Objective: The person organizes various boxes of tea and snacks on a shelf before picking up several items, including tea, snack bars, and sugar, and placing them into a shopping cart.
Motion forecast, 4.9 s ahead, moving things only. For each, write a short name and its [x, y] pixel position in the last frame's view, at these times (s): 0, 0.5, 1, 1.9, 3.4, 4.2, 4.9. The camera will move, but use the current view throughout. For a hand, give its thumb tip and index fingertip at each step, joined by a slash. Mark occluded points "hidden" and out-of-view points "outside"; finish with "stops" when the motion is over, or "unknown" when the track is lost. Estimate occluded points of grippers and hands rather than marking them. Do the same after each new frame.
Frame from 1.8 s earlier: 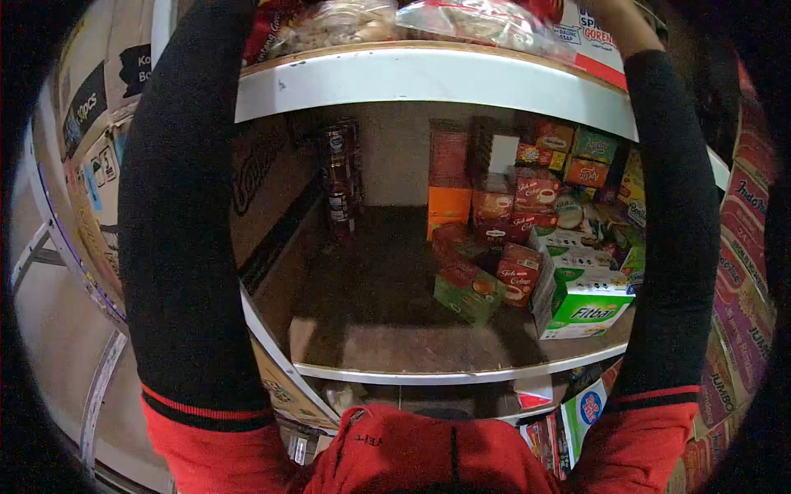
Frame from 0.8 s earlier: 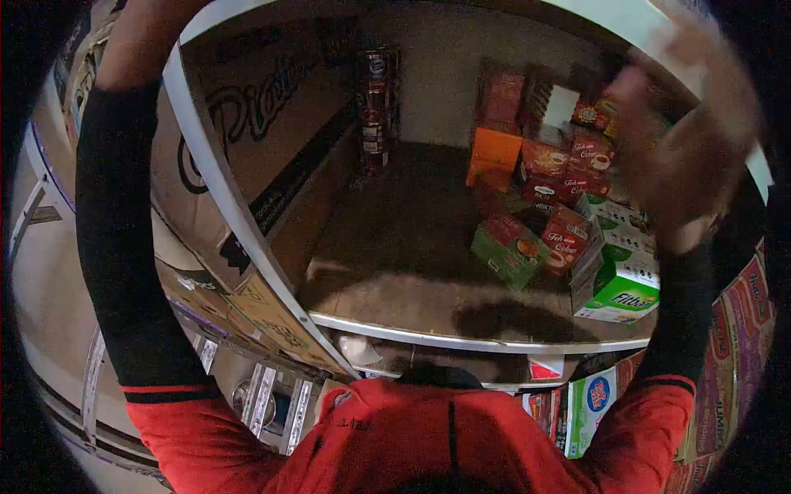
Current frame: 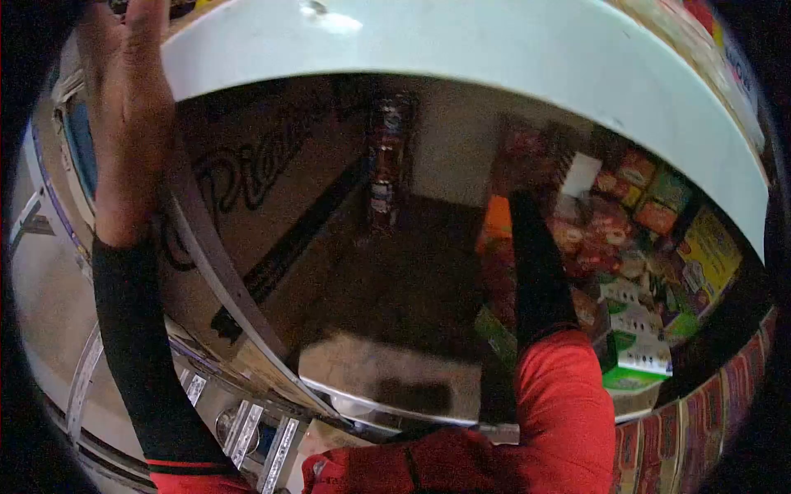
red-orange tea box: [524, 140] [410, 232] [384, 333] stops
red-orange tea box: [517, 180] [517, 180] [510, 153] [380, 287] stops
bright orange box: [498, 212] [498, 212] [498, 212] [517, 199] [418, 210] [420, 220] [420, 220]
bright orange box: [491, 237] [491, 237] [491, 237] [491, 237] [491, 237] [496, 215] [428, 183]
right hand: [513, 149]/[532, 142] [416, 217]/[399, 188] [504, 132]/[527, 116] [444, 188]/[462, 173] [397, 220]/[407, 202] [489, 199]/[509, 184] [405, 173]/[420, 144]

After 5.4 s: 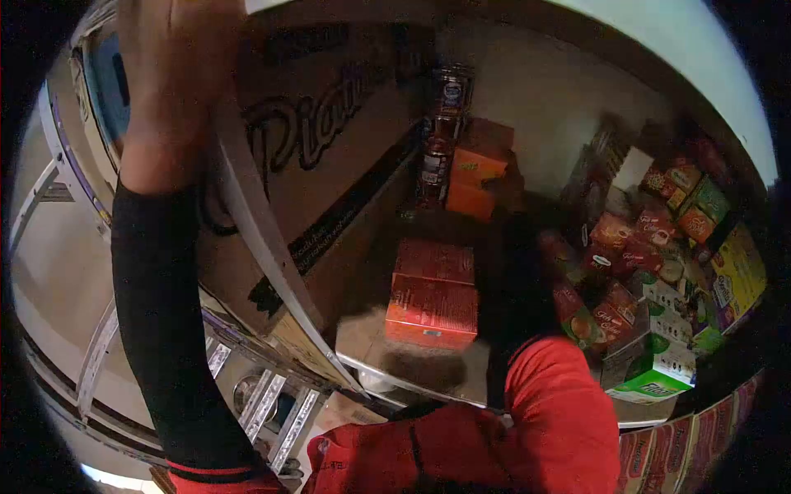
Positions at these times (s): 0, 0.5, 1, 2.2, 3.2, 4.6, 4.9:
red-orange tea box: [431, 312] [431, 312] [431, 312] [414, 327] [410, 325] [402, 329] [402, 329]
red-orange tea box: [434, 263] [434, 263] [436, 268] [492, 236] [492, 236] [439, 219] [433, 232]
right hand: [472, 177]/[490, 152] [462, 187]/[476, 148] [461, 286]/[442, 246] [408, 209]/[412, 201] [521, 307]/[525, 271] [439, 198]/[433, 182] [452, 230]/[463, 194]

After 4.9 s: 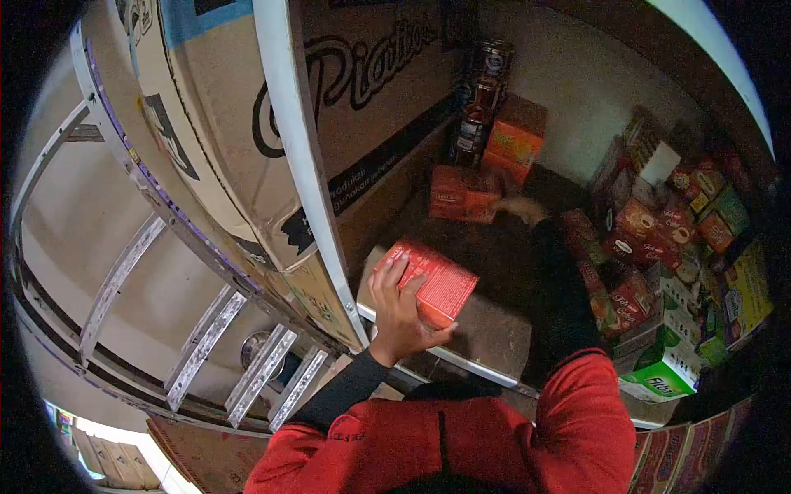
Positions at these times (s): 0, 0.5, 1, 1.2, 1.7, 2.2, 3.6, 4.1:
red-orange tea box: [428, 283] [427, 283] [427, 283] [427, 283] [427, 284] [450, 223] [438, 185] [445, 190]
red-orange tea box: [465, 195] [466, 192] [456, 163] [454, 164] [458, 165] [467, 157] hidden [467, 149]
left hand: [454, 320]/[423, 274] [454, 321]/[424, 275] [454, 322]/[425, 275] [454, 322]/[424, 275] [455, 318]/[423, 273] [414, 183]/[444, 183] [438, 197]/[430, 174] [446, 201]/[444, 179]
right hand: [483, 196]/[496, 163] [453, 194]/[452, 151] [460, 163]/[472, 138] [453, 163]/[468, 135] [463, 166]/[478, 136] [469, 264]/[476, 198] unknown

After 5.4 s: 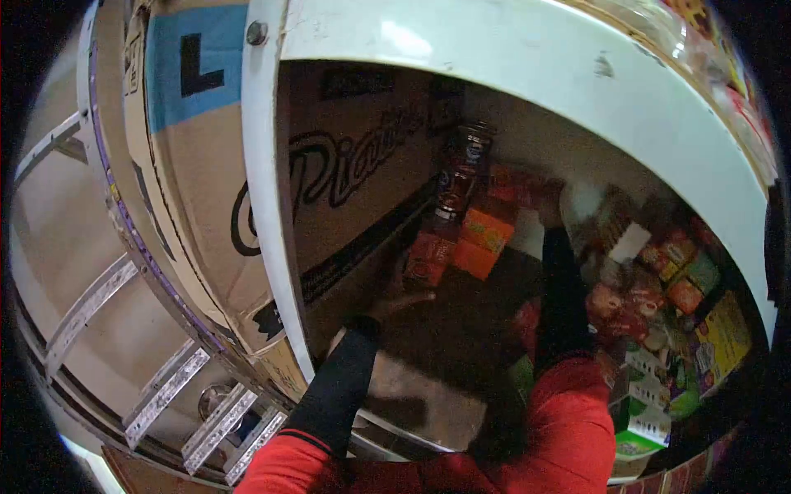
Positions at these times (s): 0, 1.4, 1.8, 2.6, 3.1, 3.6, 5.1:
red-orange tea box: [429, 259] [426, 264] [466, 255] [508, 189] [523, 198] stops
red and green tea box: [529, 324] [529, 324] [529, 324] [529, 324] [539, 325] [491, 302] [500, 203]
left hand: [437, 297]/[408, 246] [429, 285]/[408, 250] [403, 267]/[394, 246] [399, 266]/[396, 249] [397, 264]/[396, 249] [453, 299]/[455, 282] [432, 272]/[425, 251]
right hand: [533, 181]/[551, 170] [424, 243]/[422, 227] [475, 251]/[471, 217] [520, 190]/[527, 176] [528, 319]/[540, 311] [497, 273]/[511, 259] [511, 208]/[518, 185]

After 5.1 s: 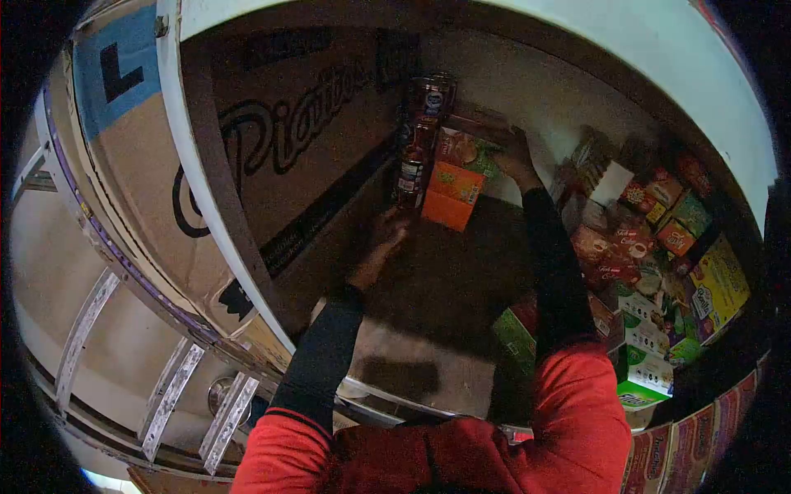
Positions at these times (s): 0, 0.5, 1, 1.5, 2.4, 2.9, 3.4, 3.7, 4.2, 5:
red-orange tea box: [476, 123] [476, 123] [476, 123] [479, 121] [481, 100] [484, 102] [484, 102] [484, 102] [484, 102] hidden
red and green tea box: [518, 331] [518, 331] [518, 331] [518, 331] [518, 331] [518, 331] [518, 331] [534, 338] [527, 268] [479, 103]
left hand: [402, 228]/[395, 208] [397, 230]/[403, 221] [396, 229]/[392, 216] [392, 226]/[392, 217] [397, 231]/[398, 224] [399, 227]/[397, 220] [394, 225]/[393, 222] [388, 223]/[391, 217] [391, 228]/[394, 216] [397, 227]/[398, 219]
right hand: [480, 155]/[485, 130] [477, 158]/[486, 133] [478, 161]/[497, 131] [502, 122]/[516, 113] [497, 102]/[513, 93] [480, 152]/[476, 120] [488, 176]/[494, 139] [523, 348]/[527, 287] [533, 291]/[536, 222] [475, 126]/[481, 105]

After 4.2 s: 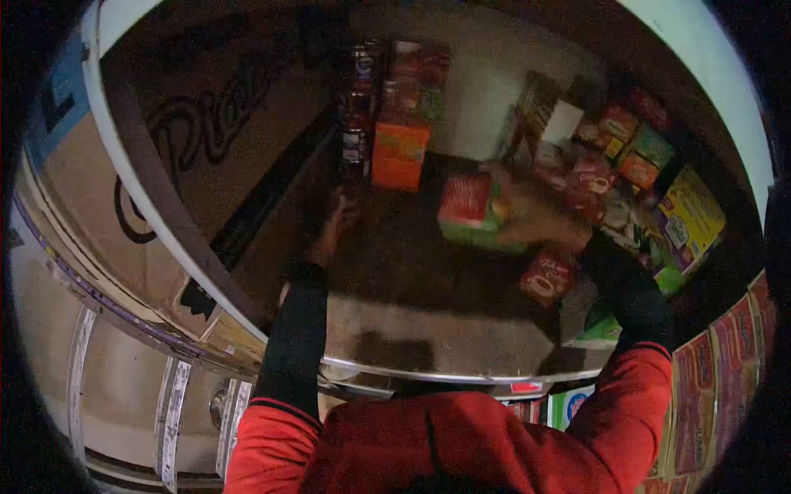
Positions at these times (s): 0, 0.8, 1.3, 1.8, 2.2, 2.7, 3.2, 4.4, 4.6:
red and green tea box: [477, 210] [412, 61] [419, 62] stops
red Teh Celup box: [548, 181] [548, 181] [548, 181] [552, 182] [481, 239] [465, 261] [420, 91] [406, 105] [406, 105]
red Teh Celup box: [548, 277] [548, 277] [548, 277] [548, 277] [548, 277] [548, 277] [548, 277] [547, 277] [485, 217]
right hand: [493, 237]/[484, 166] [411, 85]/[416, 63] [533, 139]/[535, 120] [523, 166]/[547, 147] [458, 197]/[466, 193] [466, 276]/[450, 220] [434, 97]/[442, 81] [551, 268]/[542, 227] [510, 202]/[502, 153]

